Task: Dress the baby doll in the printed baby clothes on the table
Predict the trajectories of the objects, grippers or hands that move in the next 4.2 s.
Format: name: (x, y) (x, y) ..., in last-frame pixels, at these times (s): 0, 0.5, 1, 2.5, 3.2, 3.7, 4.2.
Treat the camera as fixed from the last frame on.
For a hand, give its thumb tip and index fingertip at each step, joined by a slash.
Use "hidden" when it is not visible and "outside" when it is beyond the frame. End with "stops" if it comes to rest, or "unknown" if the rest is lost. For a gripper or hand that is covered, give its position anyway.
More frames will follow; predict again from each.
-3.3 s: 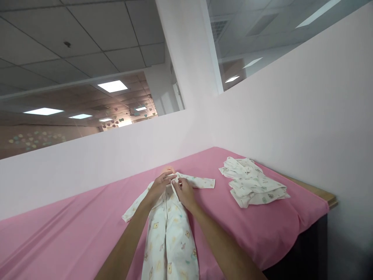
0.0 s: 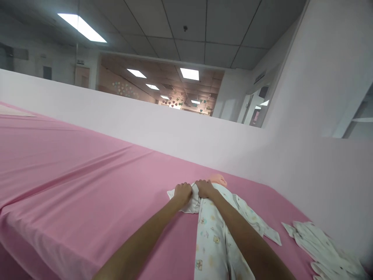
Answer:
baby shirt with yellow animal print: (191, 202) (194, 200) (193, 200) (246, 221) (248, 228) (250, 230) hidden
left hand: (190, 190)/(190, 190) (179, 188)/(179, 189) (179, 187)/(179, 188) (234, 204)/(235, 203) (247, 217)/(246, 217) (247, 219)/(253, 215) (252, 223)/(250, 217)
right hand: (201, 191)/(196, 185) (204, 187)/(204, 179) (206, 185)/(206, 180) (305, 239)/(298, 236) (258, 220)/(256, 217) (273, 228)/(270, 226) unknown

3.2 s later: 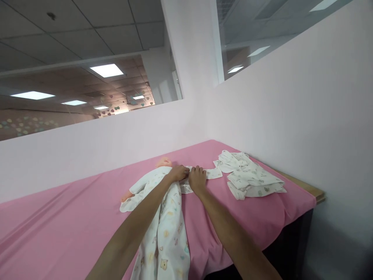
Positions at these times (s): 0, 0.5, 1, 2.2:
left hand: (185, 175)/(187, 175) (187, 176)/(192, 170) (191, 176)/(191, 173) (190, 174)/(188, 168)
right hand: (192, 172)/(192, 171) (203, 170)/(203, 170) unknown

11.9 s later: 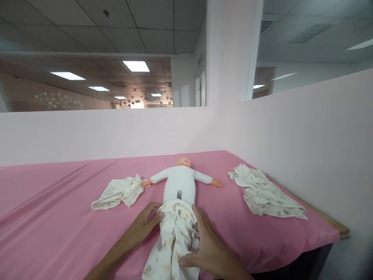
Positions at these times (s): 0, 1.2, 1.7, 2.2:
baby pants with yellow bear print: (175, 237) (180, 251) (177, 255) (172, 253)
left hand: (163, 210)/(165, 210) (169, 242)/(163, 239) (155, 246)/(164, 239) (135, 231)/(141, 230)
right hand: (185, 267)/(194, 206) (193, 242)/(189, 226) (197, 236)/(191, 227) (215, 226)/(205, 217)

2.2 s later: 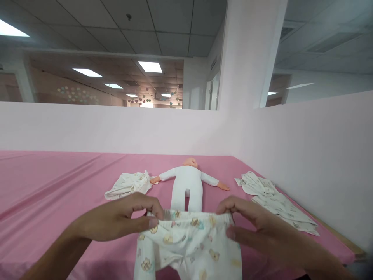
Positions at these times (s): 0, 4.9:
baby pants with yellow bear print: (188, 245) (75, 226)
baby pants with green print: (286, 212) (234, 221)
left hand: (155, 221)/(158, 221) (231, 235)/(209, 193)
right hand: (228, 226)/(218, 217) (239, 217)/(225, 205)

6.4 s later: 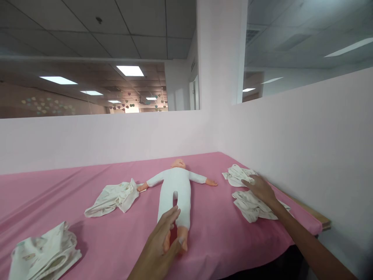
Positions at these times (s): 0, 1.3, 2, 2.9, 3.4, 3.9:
white baby shirt with green print: (239, 175) (199, 170) (134, 243) (137, 232) (135, 227) hidden
left hand: (183, 230)/(181, 208) (167, 184)/(167, 195) (146, 196)/(152, 194) (86, 198)/(88, 203) unknown

